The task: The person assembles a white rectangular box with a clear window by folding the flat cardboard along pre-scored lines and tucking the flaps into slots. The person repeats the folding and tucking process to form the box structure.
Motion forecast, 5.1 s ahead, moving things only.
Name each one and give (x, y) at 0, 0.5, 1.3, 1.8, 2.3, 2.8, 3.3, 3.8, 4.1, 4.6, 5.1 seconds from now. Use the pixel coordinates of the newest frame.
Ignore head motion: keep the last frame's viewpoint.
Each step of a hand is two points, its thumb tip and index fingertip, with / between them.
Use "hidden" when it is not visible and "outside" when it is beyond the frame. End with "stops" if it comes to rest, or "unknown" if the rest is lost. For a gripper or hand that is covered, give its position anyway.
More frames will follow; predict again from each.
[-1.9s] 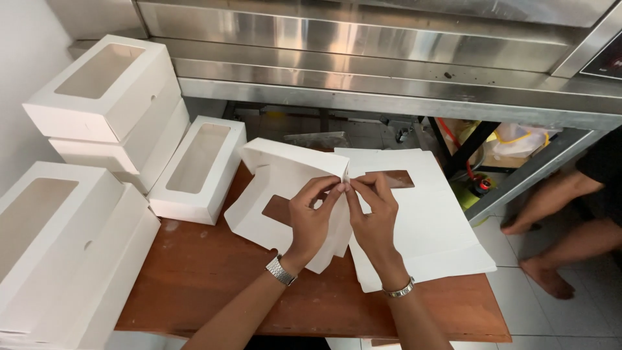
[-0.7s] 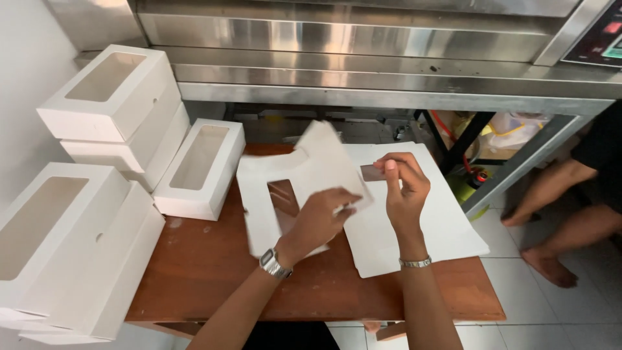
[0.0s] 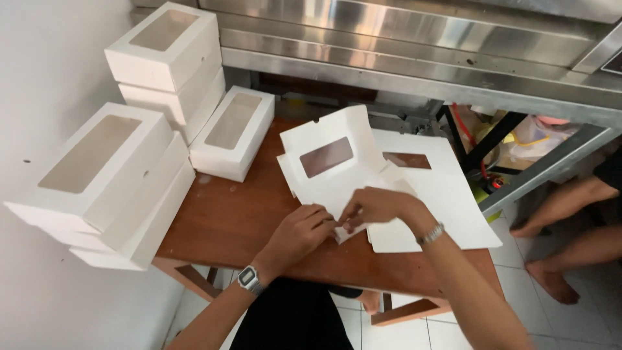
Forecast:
white cardboard window box being folded: (342, 178) (345, 182) (325, 178) (344, 173) (344, 188) (374, 181) (377, 162) (327, 181) (323, 181) (330, 169) (337, 159)
left hand: (334, 227)/(334, 226) (335, 239)/(333, 226) (333, 245)/(334, 239) (363, 248)/(359, 224) (388, 263)/(366, 269) (368, 249)/(368, 250) (364, 240)/(358, 237) (365, 239)/(367, 237) (360, 236)/(362, 238) (372, 236)/(372, 223) (371, 233)/(371, 222)
right hand: (344, 229)/(343, 233) (337, 236)/(335, 232) (400, 187)/(429, 167) (401, 215)/(399, 213) (380, 256)/(375, 254) (391, 254)/(385, 259) (383, 250)/(377, 244) (381, 241)/(376, 235) (380, 239)/(376, 236) (380, 231)/(378, 224) (378, 233)/(377, 237)

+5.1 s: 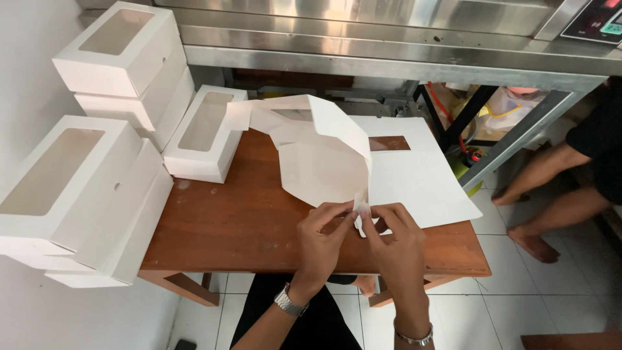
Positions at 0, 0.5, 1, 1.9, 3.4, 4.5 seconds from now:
white cardboard window box being folded: (316, 146) (318, 146) (310, 159) (304, 158) (338, 148) (346, 150)
left hand: (357, 215)/(356, 204) (360, 214)/(357, 204) (356, 213)/(357, 202) (356, 203)/(351, 199) (307, 181)/(312, 179) (325, 184)/(335, 182)
right hand: (364, 214)/(363, 218) (366, 210)/(362, 212) (363, 212)/(360, 206) (353, 224)/(341, 216) (344, 182)/(347, 182) (371, 180)/(398, 178)

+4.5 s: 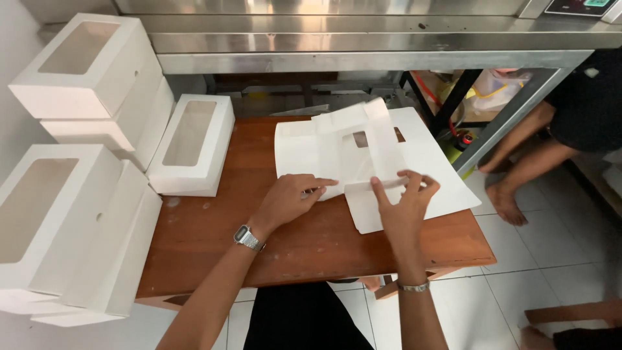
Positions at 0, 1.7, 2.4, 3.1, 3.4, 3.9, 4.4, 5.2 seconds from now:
white cardboard window box being folded: (342, 153) (280, 228) (282, 212) (284, 229) (280, 229) (278, 206) (285, 231) (275, 239)
left hand: (323, 191)/(334, 187) (307, 221)/(333, 211) (326, 219)/(319, 193) (297, 215)/(296, 195) (290, 207)/(287, 190) (263, 218)/(256, 207) (264, 225)/(255, 218) (299, 204)/(282, 201)
right hand: (370, 181)/(398, 176) (352, 205)/(351, 188) (364, 210)/(351, 200) (355, 204)/(352, 191) (345, 203)/(347, 190) (352, 192)/(347, 183) (355, 190)/(349, 188) (344, 188)/(339, 188)

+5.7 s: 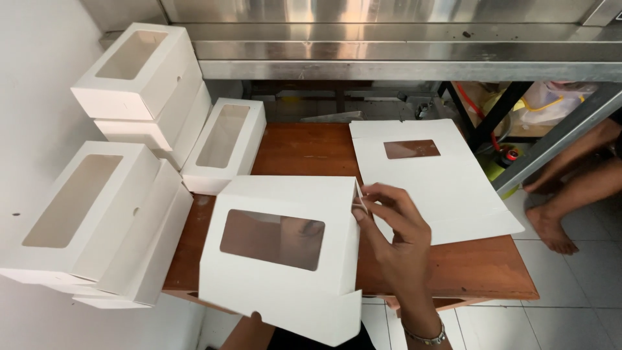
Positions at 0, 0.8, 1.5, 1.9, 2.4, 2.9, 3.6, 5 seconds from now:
white cardboard window box being folded: (285, 251) (297, 254) (346, 208) (346, 247) (350, 253) (336, 188) (345, 189) (324, 228)
left hand: (306, 233)/(299, 222) (292, 231)/(299, 224) (313, 208)/(339, 206) (304, 223)/(361, 217) (364, 345)/(398, 260) (335, 247)/(352, 248) (329, 227)/(324, 238) (384, 222)/(382, 219)
right hand: (360, 211)/(359, 202) (371, 228)/(356, 203) (398, 242)/(415, 199) (380, 265)/(420, 236) (375, 249)/(397, 218) (399, 246)/(402, 215) (381, 253)/(375, 252) (398, 213)/(392, 205)

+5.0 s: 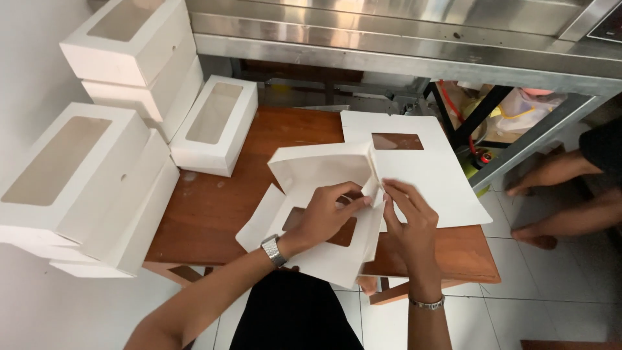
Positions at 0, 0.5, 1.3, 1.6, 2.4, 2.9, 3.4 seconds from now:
white cardboard window box being folded: (316, 204) (313, 202) (321, 158) (312, 157) (302, 158) stops
left hand: (374, 200)/(372, 199) (369, 196)/(368, 195) (358, 168)/(358, 164) (355, 172)/(351, 168) (347, 169)/(344, 170) stops
right hand: (387, 193)/(382, 185) (382, 194)/(378, 184) (371, 165)/(371, 167) (365, 170)/(365, 170) (355, 170)/(355, 175) (356, 174)/(356, 180) (351, 174)/(354, 173)

